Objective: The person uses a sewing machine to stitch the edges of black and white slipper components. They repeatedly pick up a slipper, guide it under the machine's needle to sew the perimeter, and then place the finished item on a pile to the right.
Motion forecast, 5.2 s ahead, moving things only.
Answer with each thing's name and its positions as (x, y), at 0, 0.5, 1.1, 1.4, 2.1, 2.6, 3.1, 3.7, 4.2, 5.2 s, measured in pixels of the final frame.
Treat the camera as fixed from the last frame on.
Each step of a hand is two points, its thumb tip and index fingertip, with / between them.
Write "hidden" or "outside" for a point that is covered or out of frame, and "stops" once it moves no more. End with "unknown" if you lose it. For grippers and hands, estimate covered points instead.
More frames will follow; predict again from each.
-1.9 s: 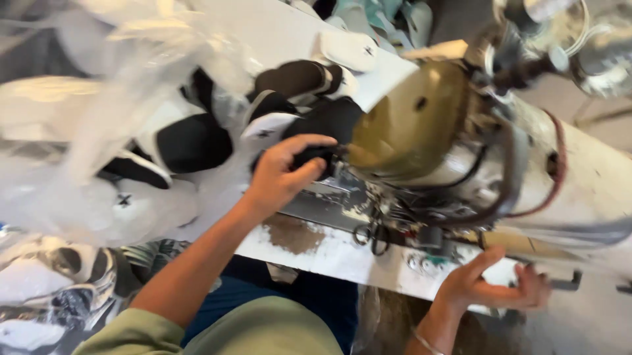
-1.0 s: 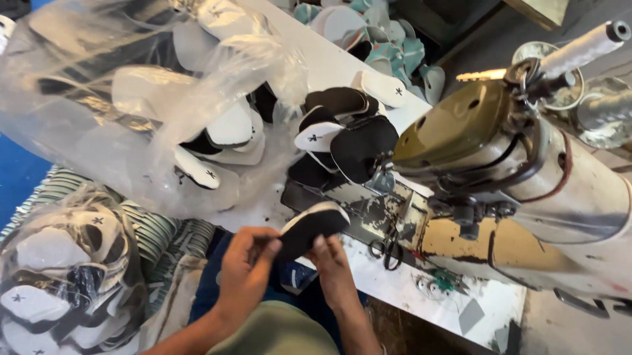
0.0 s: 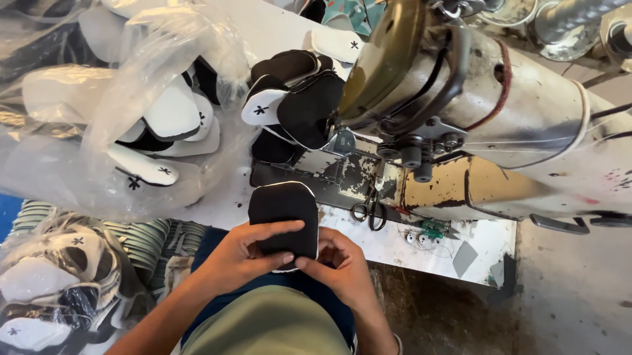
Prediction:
black and white slipper piece: (283, 225) (308, 189) (305, 149) (305, 142) (299, 118) (306, 125) (300, 121) (298, 124) (298, 139) (312, 114)
left hand: (288, 259)/(301, 229) (326, 222)/(323, 181) (311, 184)/(317, 140) (305, 177)/(318, 133) (309, 156)/(313, 113) (298, 122)/(288, 101) (290, 130)/(281, 100) (285, 139)/(284, 121) (294, 171)/(291, 156) (288, 141)/(282, 123)
right hand: (306, 258)/(308, 236) (333, 179)/(332, 174) (328, 166)/(346, 168) (325, 172)/(341, 175) (331, 154)/(345, 167) (331, 156)/(350, 167) (345, 158)/(352, 167) (361, 156)/(357, 160) (336, 154)/(349, 170) (484, 213)/(509, 223)

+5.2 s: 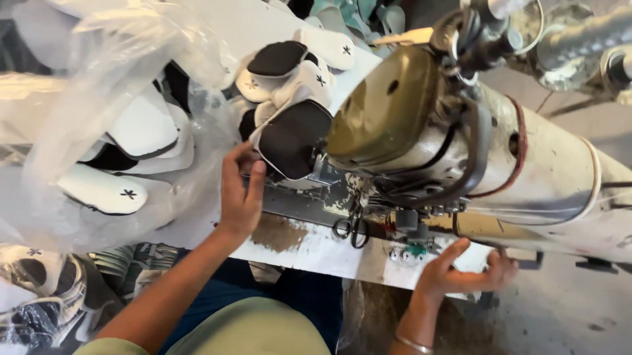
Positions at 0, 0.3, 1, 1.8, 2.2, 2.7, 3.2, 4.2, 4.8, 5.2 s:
black and white slipper piece: (141, 123) (141, 123) (140, 144) (257, 256) (262, 267) (286, 208) (280, 174) (270, 139) (265, 163) (271, 175)
left hand: (268, 166)/(261, 144) (266, 154)/(267, 134) (121, 180)/(107, 159) (230, 278)/(247, 250) (262, 299)/(271, 269) (310, 235)/(298, 193) (284, 205)/(294, 162) (289, 175)/(285, 127) (262, 179)/(252, 157) (280, 214)/(277, 194)
right hand: (473, 241)/(496, 253) (482, 237)/(498, 250) (282, 271)/(285, 255) (273, 289)/(270, 278) (287, 282)/(287, 264) (314, 189)/(328, 191) (302, 200)/(319, 200) (308, 183)/(323, 195) (314, 180)/(331, 194) (312, 185)/(329, 197)

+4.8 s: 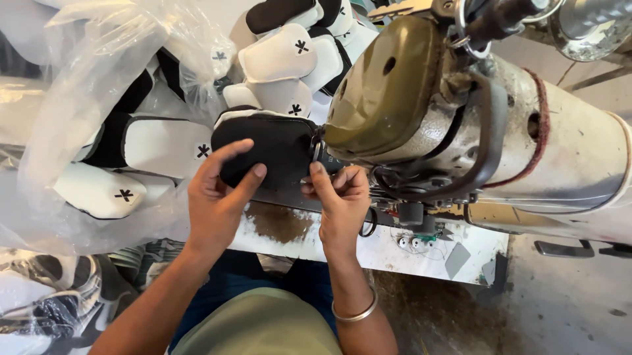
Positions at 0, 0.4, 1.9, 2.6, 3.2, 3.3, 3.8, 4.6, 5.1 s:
black and white slipper piece: (267, 151) (274, 163) (288, 112) stops
black and white slipper piece: (163, 146) (163, 146) (221, 204) (257, 243) (268, 244) (270, 245) (282, 203) (275, 165) (284, 137)
left hand: (262, 170)/(251, 145) (284, 206)/(280, 185) (200, 247)/(201, 239) (220, 259)/(233, 227) (271, 282)/(279, 255) (277, 285)/(284, 257) (308, 236)/(293, 190) (289, 200)/(292, 151) (287, 173)/(301, 120)
right hand: (319, 168)/(338, 182) (317, 174)/(336, 186) (293, 235)/(275, 223) (270, 277)/(269, 264) (291, 276)/(298, 257) (299, 266)/(302, 246) (313, 177)/(331, 182) (310, 196)/(331, 199) (310, 178)/(329, 190)

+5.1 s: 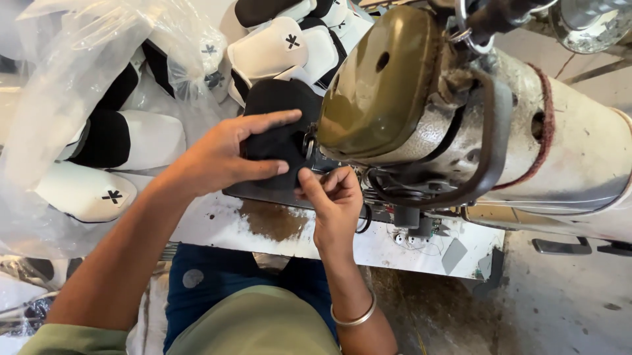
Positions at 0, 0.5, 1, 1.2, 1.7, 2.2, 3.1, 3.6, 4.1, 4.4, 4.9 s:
black and white slipper piece: (281, 133) (252, 140) (257, 155) (264, 173) (269, 153) (267, 122) (290, 110) stops
black and white slipper piece: (87, 192) (87, 192) (87, 192) (87, 192) (87, 192) (87, 192) (147, 181) (245, 231) (255, 235) (260, 238) (283, 196)
left hand: (285, 171)/(299, 116) (280, 173)/(264, 138) (258, 175)/(248, 149) (277, 205)/(271, 186) (289, 193)/(284, 169) (276, 161)/(279, 134) (100, 225)/(86, 195) (203, 263)/(209, 235) (236, 283)/(246, 268) (252, 291)/(261, 259) (306, 234)/(290, 188)
right hand: (309, 174)/(328, 187) (304, 172)/(329, 182) (316, 161)/(336, 176) (317, 166)/(336, 179) (312, 171)/(333, 183) (493, 212)/(522, 241) (289, 245)/(302, 224) (261, 279)/(265, 259) (258, 292)/(262, 270) (279, 266)/(279, 244) (308, 179)/(324, 179)

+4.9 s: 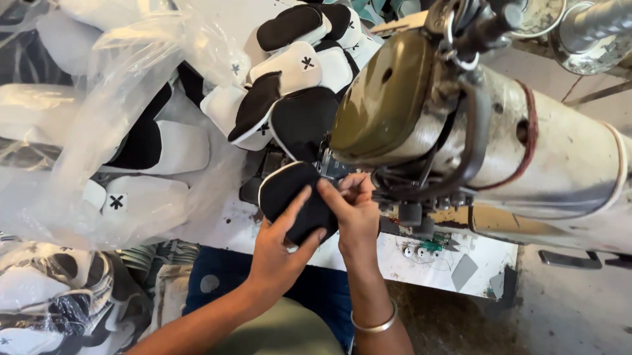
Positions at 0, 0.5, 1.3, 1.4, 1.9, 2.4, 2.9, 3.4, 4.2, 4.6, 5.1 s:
black and white slipper piece: (286, 65) (286, 65) (286, 65) (286, 65) (286, 65) (286, 65) (286, 65) (286, 65) (286, 65) (241, 49) hidden
black and white slipper piece: (298, 203) (289, 172) (296, 142) (296, 139) (272, 151) (272, 175) (289, 174) (297, 146) (323, 114) (311, 123) (322, 117)
black and white slipper piece: (160, 147) (160, 147) (160, 147) (160, 147) (160, 147) (160, 147) (160, 147) (160, 147) (160, 147) (160, 147) (156, 166)
left hand: (321, 236)/(309, 192) (307, 209)/(310, 157) (301, 171)/(317, 123) (302, 168)/(317, 122) (296, 185)/(291, 154) (277, 203)/(272, 182) (309, 209)/(310, 186) (312, 183)/(308, 152) (294, 144)/(294, 127) (280, 126)/(281, 117) (128, 182)/(116, 162)
right hand: (325, 185)/(340, 186) (321, 190)/(342, 189) (321, 177)/(339, 188) (322, 176)/(339, 188) (322, 178)/(343, 189) (327, 174)/(345, 190) (331, 175)/(350, 191) (326, 177)/(345, 189) (549, 245)/(562, 256) (495, 254)/(523, 258) (310, 275)/(317, 261)

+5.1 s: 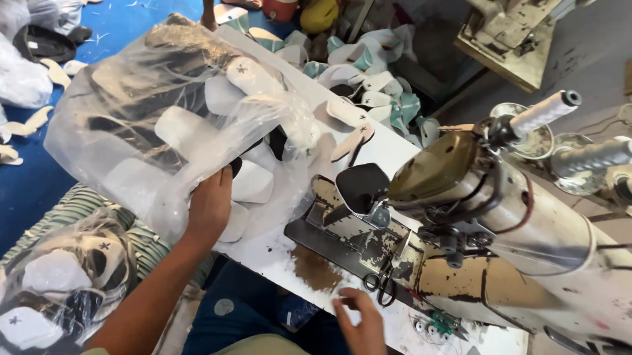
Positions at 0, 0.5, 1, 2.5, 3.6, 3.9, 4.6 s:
black and white slipper piece: (237, 179) (309, 278) (302, 259) (310, 270) (348, 221) (344, 209) (354, 190)
left hand: (229, 183)/(229, 166) (297, 269)/(304, 258) (304, 263)/(313, 250) (313, 275)/(323, 259) (370, 238)/(368, 195) (355, 229)/(371, 191) (363, 207)/(385, 169)
right hand: (338, 301)/(345, 291) (328, 291)/(334, 268) (329, 290)/(332, 278) (334, 298)/(336, 303) (379, 215)/(388, 230) (368, 227)/(380, 234) (368, 218)/(379, 229)

